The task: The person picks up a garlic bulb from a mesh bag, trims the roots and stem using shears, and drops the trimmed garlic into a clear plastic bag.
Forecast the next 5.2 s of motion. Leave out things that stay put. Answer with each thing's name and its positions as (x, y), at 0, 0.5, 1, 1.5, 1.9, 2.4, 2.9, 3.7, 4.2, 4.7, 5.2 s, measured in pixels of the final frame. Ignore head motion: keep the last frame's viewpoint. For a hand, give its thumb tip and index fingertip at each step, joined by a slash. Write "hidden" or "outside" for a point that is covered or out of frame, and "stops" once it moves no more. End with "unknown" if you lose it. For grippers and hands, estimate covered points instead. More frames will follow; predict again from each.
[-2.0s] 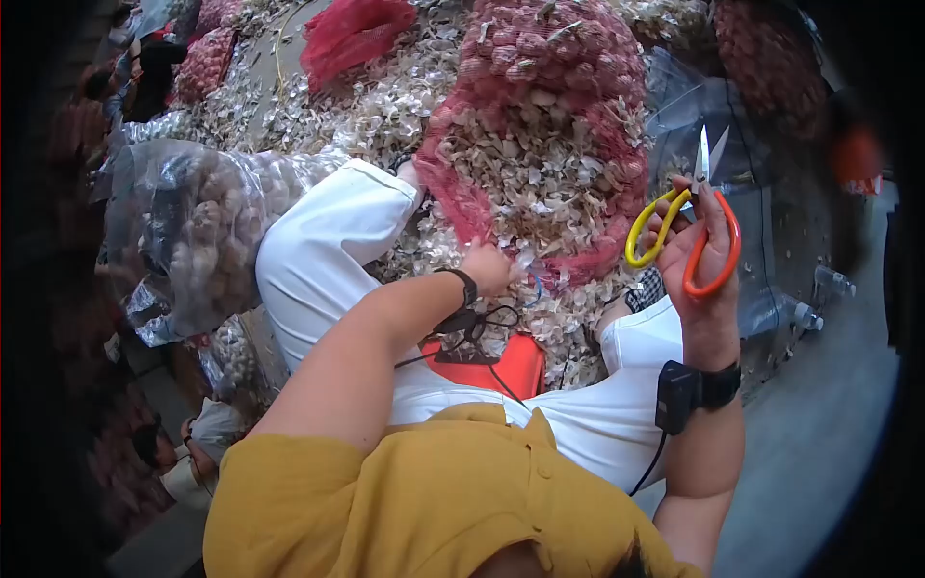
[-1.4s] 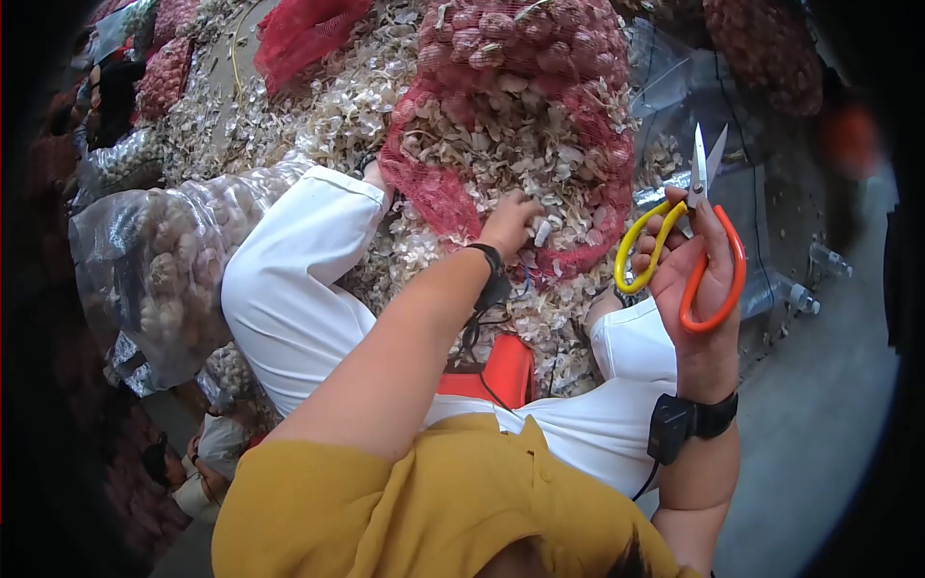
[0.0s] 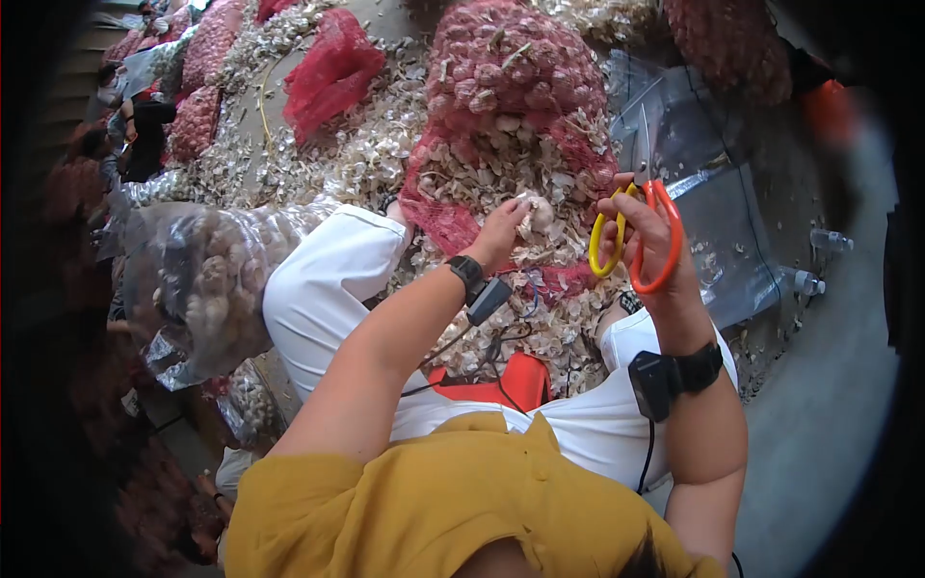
shears with orange and yellow handles: (640, 199) (542, 259) (547, 238) (597, 204) (559, 252) (557, 252) (569, 225) (575, 239) (566, 251) (592, 227) (611, 227)
white garlic bulb: (536, 212) (498, 273) (502, 272) (529, 249) (517, 285) (520, 271) (526, 257) (516, 270) (505, 279) (526, 286) (510, 287)
left hand: (527, 204)/(538, 205) (511, 273)/(511, 241) (519, 276)/(513, 235) (506, 249)/(526, 222) (511, 273)/(533, 236) (530, 262)/(518, 230) (527, 278)/(525, 236) (516, 280)/(526, 242) (492, 269)/(508, 237) (511, 291)/(527, 246) (492, 278)/(518, 246)
right hand: (625, 193)/(620, 182) (514, 290)/(527, 241) (523, 269)/(534, 231) (562, 225)/(583, 190) (536, 280)/(547, 238) (531, 272)/(550, 231) (552, 239)/(571, 204) (548, 265)/(556, 229) (536, 275)/(556, 226) (562, 248)/(580, 208) (584, 239)/(609, 203)

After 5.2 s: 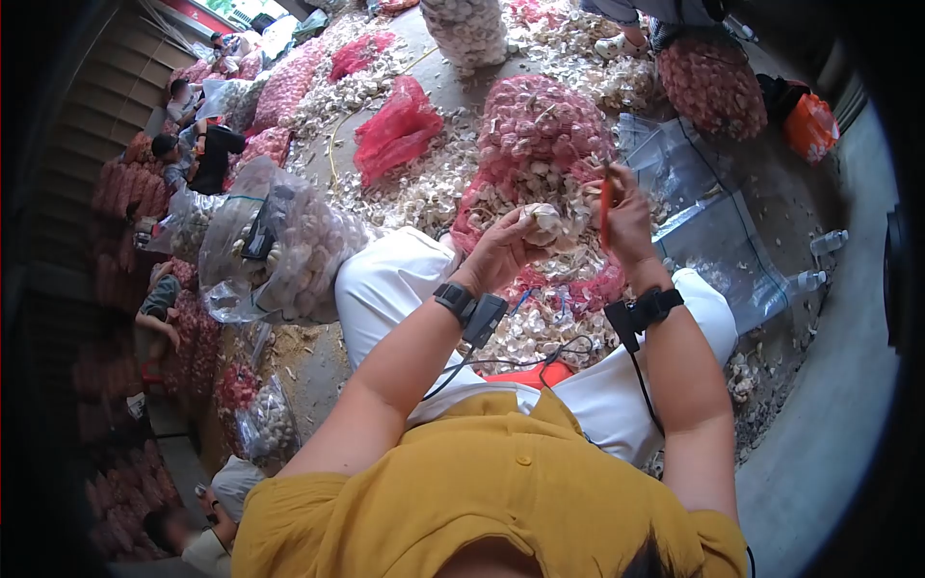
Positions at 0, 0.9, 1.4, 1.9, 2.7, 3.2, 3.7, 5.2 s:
shears with orange and yellow handles: (606, 188) (582, 197) (580, 200) (579, 209) (574, 212) (604, 198) (574, 210) (591, 201)
left hand: (530, 215)/(547, 206) (541, 215)/(561, 213) (529, 214)/(544, 203) (545, 220)/(563, 211) (553, 231)/(565, 213) (542, 224)/(553, 205) (549, 223)/(545, 208) (546, 210)/(557, 199)
right hand: (589, 197)/(602, 172) (569, 217)/(571, 189) (562, 217)/(574, 189) (564, 226)/(572, 197) (556, 236)/(568, 201) (598, 203)/(605, 181) (562, 227)/(575, 196) (571, 216)/(579, 196)

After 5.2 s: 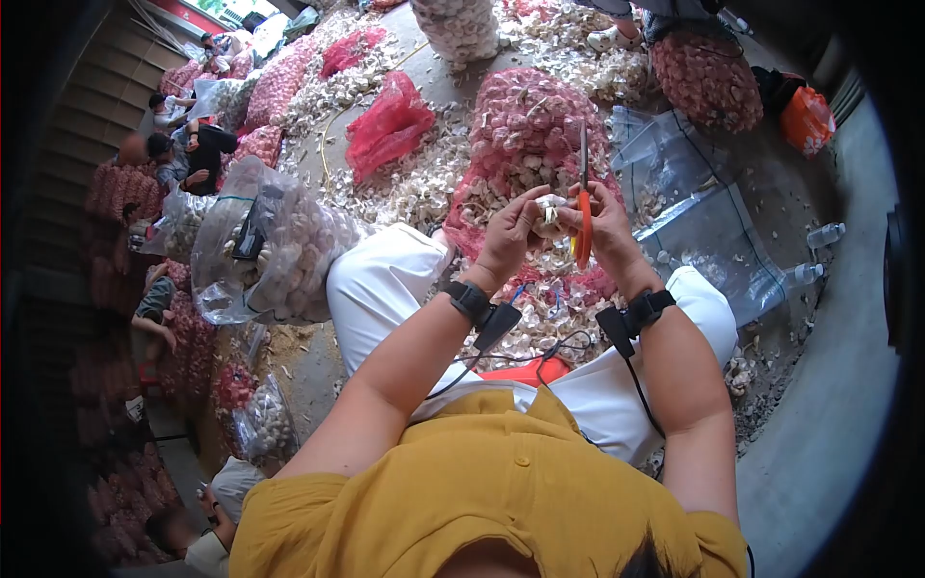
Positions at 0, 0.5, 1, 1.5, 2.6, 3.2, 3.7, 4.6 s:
shears with orange and yellow handles: (584, 195) (578, 198) (574, 202) (573, 202) (560, 211) (578, 202) stops
left hand: (538, 205)/(549, 193) (520, 198)/(534, 198) (538, 207)/(542, 217) (545, 210)/(550, 222) (534, 209)/(544, 216) (543, 204)/(544, 211) (541, 213)/(551, 213) (536, 195)/(536, 204)
right hand: (563, 210)/(571, 190) (561, 220)/(566, 192) (560, 227)/(561, 196) (552, 224)/(559, 196) (549, 235)/(552, 205) (555, 227)/(566, 195) stops

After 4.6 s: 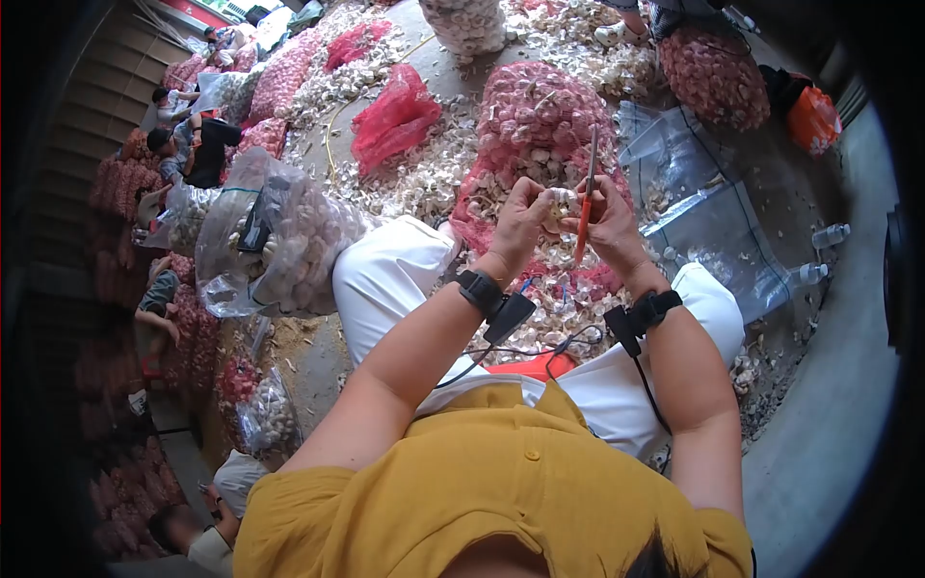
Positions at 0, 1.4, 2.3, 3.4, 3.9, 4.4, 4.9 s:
shears with orange and yellow handles: (588, 199) (603, 187) (603, 189) (586, 194) (608, 188) (596, 189) (576, 202)
white garlic bulb: (561, 208) (568, 200) (564, 209) (554, 217) (578, 184) (550, 201) (522, 183)
left hand: (546, 189)/(546, 198) (547, 232)/(549, 212) (581, 227)/(573, 191) (540, 194)/(554, 200) (557, 240)/(560, 234) (542, 190)/(553, 179) (522, 182)/(524, 171)
right hand: (564, 220)/(578, 188) (581, 204)/(589, 181) (583, 203)/(589, 182) (567, 219)/(573, 189) (598, 181)/(585, 175) (577, 195)/(583, 190) (568, 217)/(577, 192)

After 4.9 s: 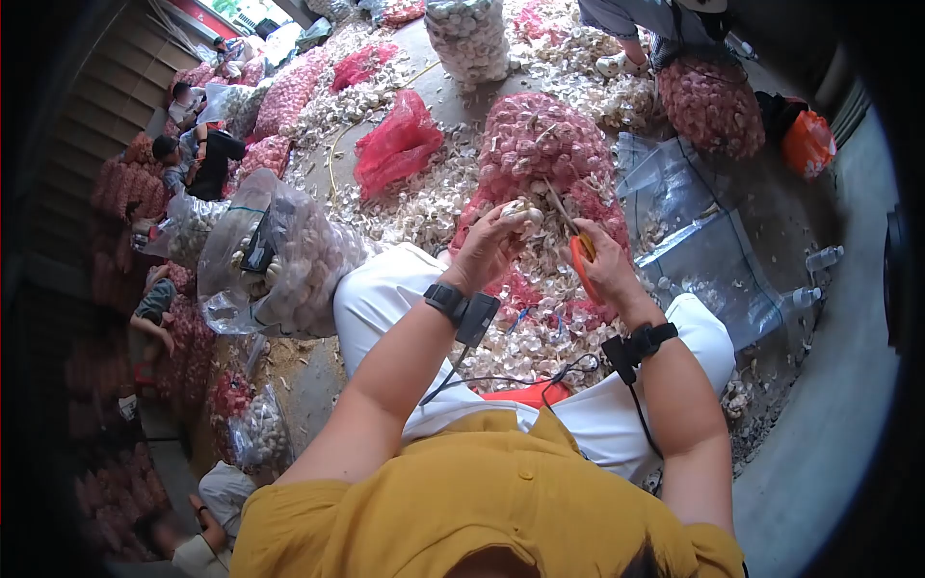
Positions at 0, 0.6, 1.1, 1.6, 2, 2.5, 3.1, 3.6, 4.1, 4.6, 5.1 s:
shears with orange and yellow handles: (574, 237) (570, 243) (567, 248) (576, 235) (590, 218) (604, 218) (574, 235) (574, 230) (591, 226) (583, 229) (589, 221)
white garlic bulb: (522, 218) (515, 224) (523, 230) (528, 231) (543, 234) (536, 241) (548, 240) (544, 240) (545, 248) (546, 247) (467, 219)
left hand: (522, 217)/(525, 206) (522, 223)/(524, 220) (534, 235)/(537, 229) (525, 224)/(526, 217) (545, 234)/(544, 216) (524, 217)/(557, 229) (549, 228)/(557, 233) (523, 220)/(541, 242) (526, 219)/(563, 232) (529, 221)/(562, 236) (477, 220)/(479, 204)

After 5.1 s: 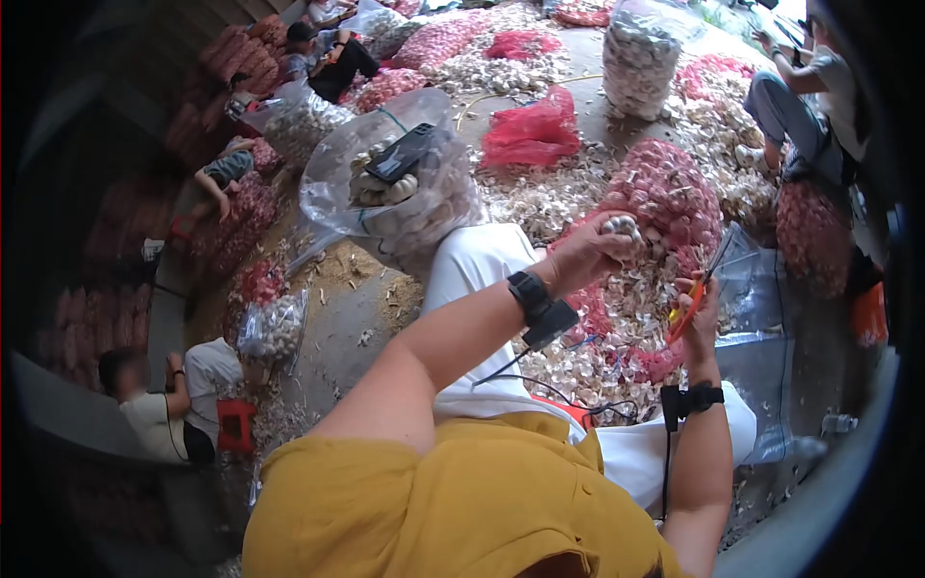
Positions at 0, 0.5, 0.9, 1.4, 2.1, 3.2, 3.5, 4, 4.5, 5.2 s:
shears with orange and yellow handles: (699, 286) (685, 304) (678, 301) (673, 308) (718, 307) (738, 294) (734, 293) (698, 282) (706, 295) (709, 294)
white garlic bulb: (620, 233) (355, 147) (343, 177) (357, 198) hidden hidden hidden hidden hidden hidden
white garlic bulb: hidden hidden hidden hidden hidden (609, 283) (618, 285) (657, 277) (672, 284) (683, 285)
left hand: (630, 238)/(634, 225) (371, 152)/(358, 131) (332, 169)/(344, 166) (362, 211)/(353, 188) (532, 254)/(518, 241) (617, 290)/(607, 279) (625, 295)/(618, 283) (651, 262)/(662, 267) (662, 281)/(671, 264) (676, 280)/(681, 267)
right hand: (683, 296)/(694, 275) (673, 302)/(682, 287) (663, 303)/(671, 293) (657, 308)/(664, 298) (710, 300)/(708, 292) (748, 290)/(731, 283) (739, 286)/(723, 283) (676, 285)/(693, 266) (679, 297)/(696, 276) (682, 301)/(702, 277)

